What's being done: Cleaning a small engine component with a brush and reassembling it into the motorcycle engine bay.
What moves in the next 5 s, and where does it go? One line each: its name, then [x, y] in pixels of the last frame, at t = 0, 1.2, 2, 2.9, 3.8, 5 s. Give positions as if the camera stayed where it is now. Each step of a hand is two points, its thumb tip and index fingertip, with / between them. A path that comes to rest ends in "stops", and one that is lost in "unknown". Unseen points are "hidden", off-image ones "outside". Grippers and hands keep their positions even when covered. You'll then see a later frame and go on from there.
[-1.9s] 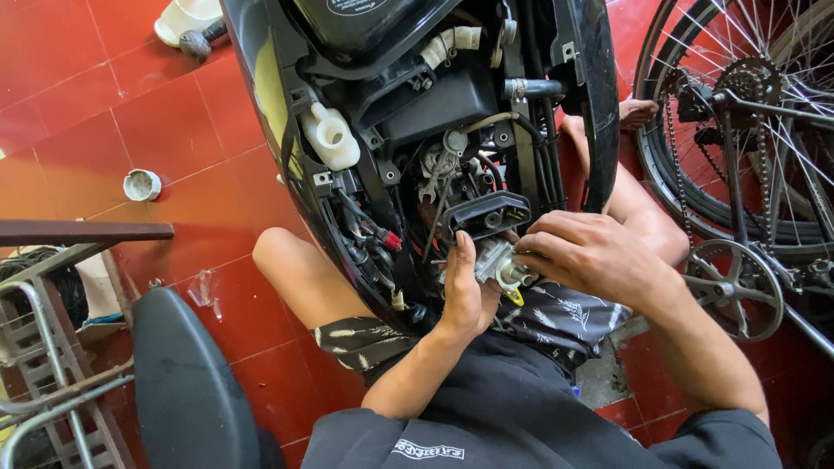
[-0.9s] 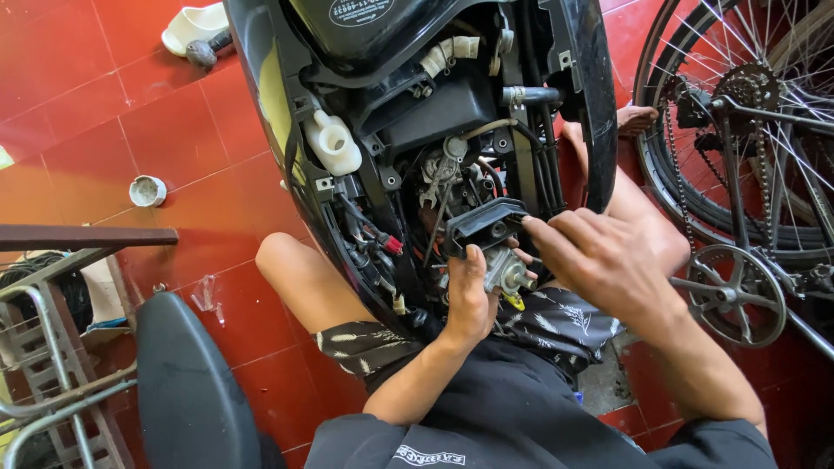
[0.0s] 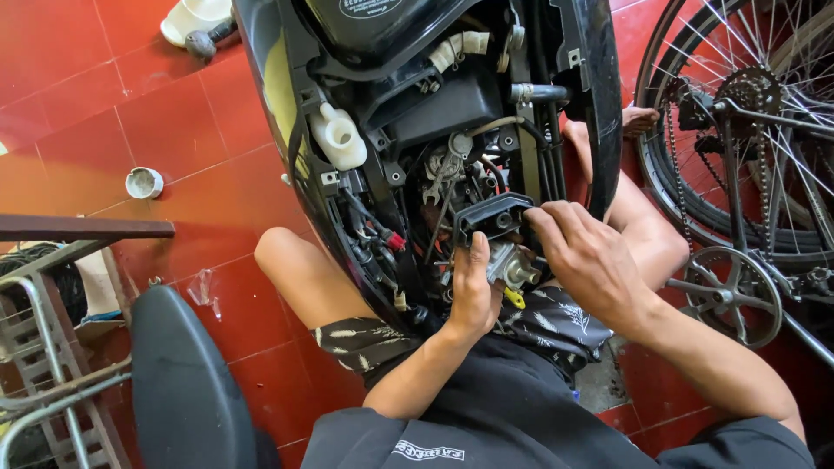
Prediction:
black engine cover: [493, 218] [486, 213] [467, 188] [471, 193] [473, 195] [490, 204]
small silver metal engine component: [509, 266] [502, 262] [489, 236] [493, 242] [496, 244] [504, 252]
left hand: [483, 217]/[467, 211] [465, 234]/[483, 221] [449, 207]/[492, 208] [453, 213]/[488, 213] [448, 214]/[499, 216] [465, 220]/[511, 220]
right hand: [548, 224]/[536, 212] [539, 216]/[528, 209] [560, 223]/[548, 220] [513, 242]/[515, 231] [515, 264]/[515, 257] [536, 234]/[536, 232]

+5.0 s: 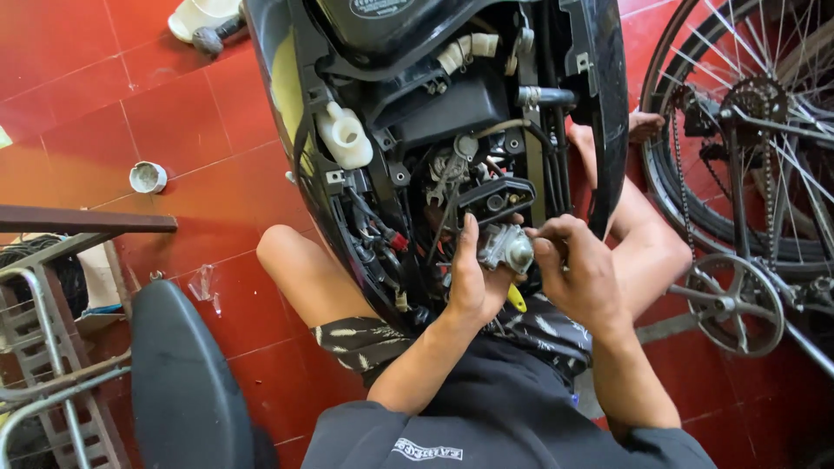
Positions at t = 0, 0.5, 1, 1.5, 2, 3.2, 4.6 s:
black engine cover: [494, 201] [490, 207] [496, 214] [498, 214] [496, 214] [470, 200] [488, 206]
small silver metal engine component: [507, 249] [507, 248] [535, 244] [550, 244] [553, 244] [488, 258] [506, 274]
left hand: [469, 216]/[515, 217] [470, 225]/[503, 217] [467, 232]/[517, 220] [468, 229]/[513, 221] [465, 233]/[492, 209] [441, 211]/[497, 223] [453, 215]/[507, 240]
right hand: [540, 231]/[540, 229] [545, 234]/[542, 230] [571, 217]/[556, 217] [573, 214]/[558, 215] [567, 213]/[554, 213] [510, 250]/[510, 243] [526, 203]/[519, 197]

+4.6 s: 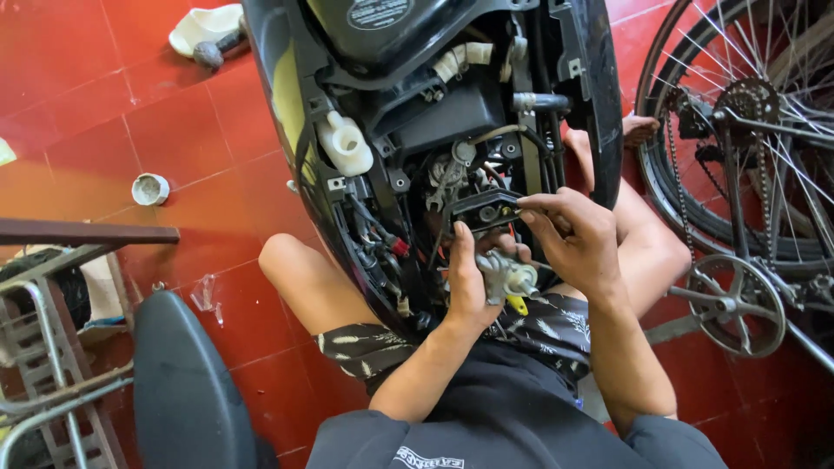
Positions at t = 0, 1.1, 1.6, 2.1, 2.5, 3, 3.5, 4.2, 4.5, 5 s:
black engine cover: [486, 211] [482, 217] [484, 219] [479, 212] [477, 211] [484, 215] [489, 225] stops
left hand: [452, 220]/[506, 244] [446, 232]/[506, 257] [454, 232]/[510, 257] [452, 218]/[490, 230] [444, 217]/[505, 238] [456, 219]/[511, 244] [458, 231]/[507, 250] [453, 234]/[515, 265] [461, 232]/[519, 263] [468, 235]/[523, 251]
right hand: [523, 207]/[517, 201] [557, 247]/[544, 247] [530, 238]/[516, 218] [530, 226]/[531, 228] [530, 217]/[532, 221] [523, 223]/[538, 224] [522, 239]/[536, 237] [530, 249]/[535, 240] [547, 235]/[541, 222] [546, 230]/[530, 220]

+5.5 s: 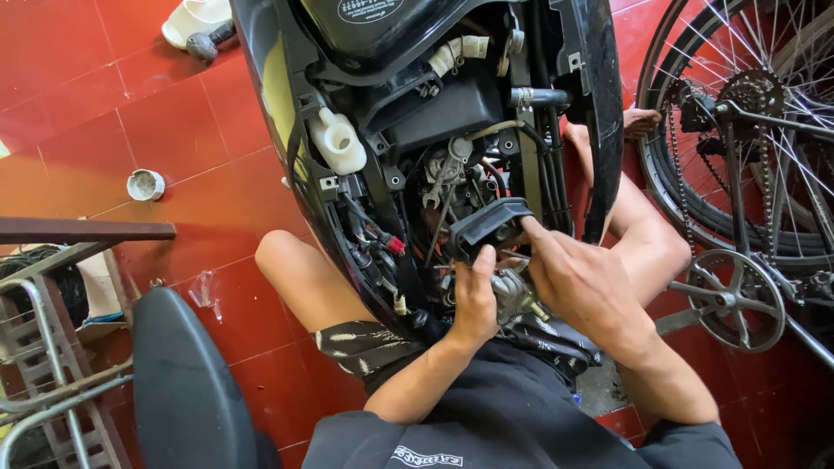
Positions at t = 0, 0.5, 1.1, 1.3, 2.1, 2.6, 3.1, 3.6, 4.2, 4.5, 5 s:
small silver metal engine component: [511, 294] [508, 292] [509, 289] [503, 280] [503, 278] [504, 289] [502, 286] [505, 276] [500, 282] [503, 291] [505, 288]
left hand: [498, 254]/[490, 247] [499, 255]/[489, 242] [488, 248]/[474, 224] [490, 241]/[471, 220] [481, 229]/[479, 211] [482, 240]/[527, 237] [493, 247]/[473, 217] [490, 229]/[476, 207] [469, 228]/[505, 228] [471, 236]/[512, 233] [488, 241]/[494, 227]
right hand: [536, 245]/[539, 197] [524, 248]/[512, 214] [530, 247]/[518, 217] [533, 238]/[516, 216] [533, 239]/[530, 216] [563, 229]/[546, 209] [533, 255]/[515, 216] [537, 234]/[530, 219] [553, 235]/[536, 221] [563, 238]/[551, 231] [552, 258]/[526, 229]

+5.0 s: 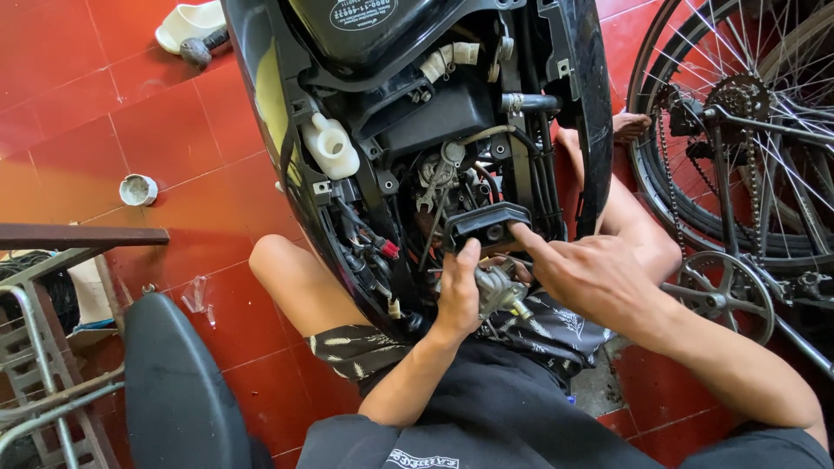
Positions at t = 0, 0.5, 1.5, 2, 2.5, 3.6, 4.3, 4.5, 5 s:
left hand: [482, 242]/[488, 229] [482, 223]/[491, 223] [480, 228]/[490, 228] [480, 228]/[508, 223] [478, 249]/[494, 235] [484, 239]/[497, 211] [474, 232]/[518, 235] [482, 240]/[486, 219] [486, 244]/[480, 218]
right hand: [545, 259]/[519, 230] [526, 238]/[525, 236] [505, 246]/[490, 236] [522, 230]/[493, 206] [498, 249]/[474, 215] [520, 237]/[522, 229] [535, 235]/[523, 226] [522, 243]/[521, 231] [517, 243]/[519, 226]

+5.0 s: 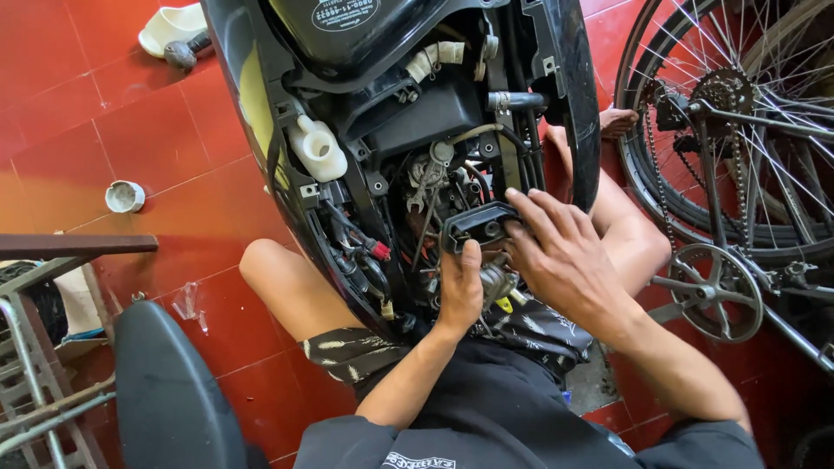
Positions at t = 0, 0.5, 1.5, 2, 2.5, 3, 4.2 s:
black engine cover: [481, 225] [482, 223] [463, 218] [463, 221] [464, 216] [458, 220] [469, 233]
small silver metal engine component: [495, 283] [495, 282] [476, 278] [473, 279] [472, 279] [465, 283] [472, 294]
left hand: [478, 244]/[471, 218] [478, 239]/[472, 218] [458, 234]/[450, 205] [454, 232]/[459, 209] [449, 224]/[480, 217] [445, 228]/[463, 216] [442, 251]/[474, 232]
right hand: [508, 242]/[510, 225] [523, 239]/[521, 225] [500, 227]/[500, 224] [498, 233]/[494, 225] [529, 214]/[520, 210] [519, 236]/[516, 228] [527, 252]/[527, 244]

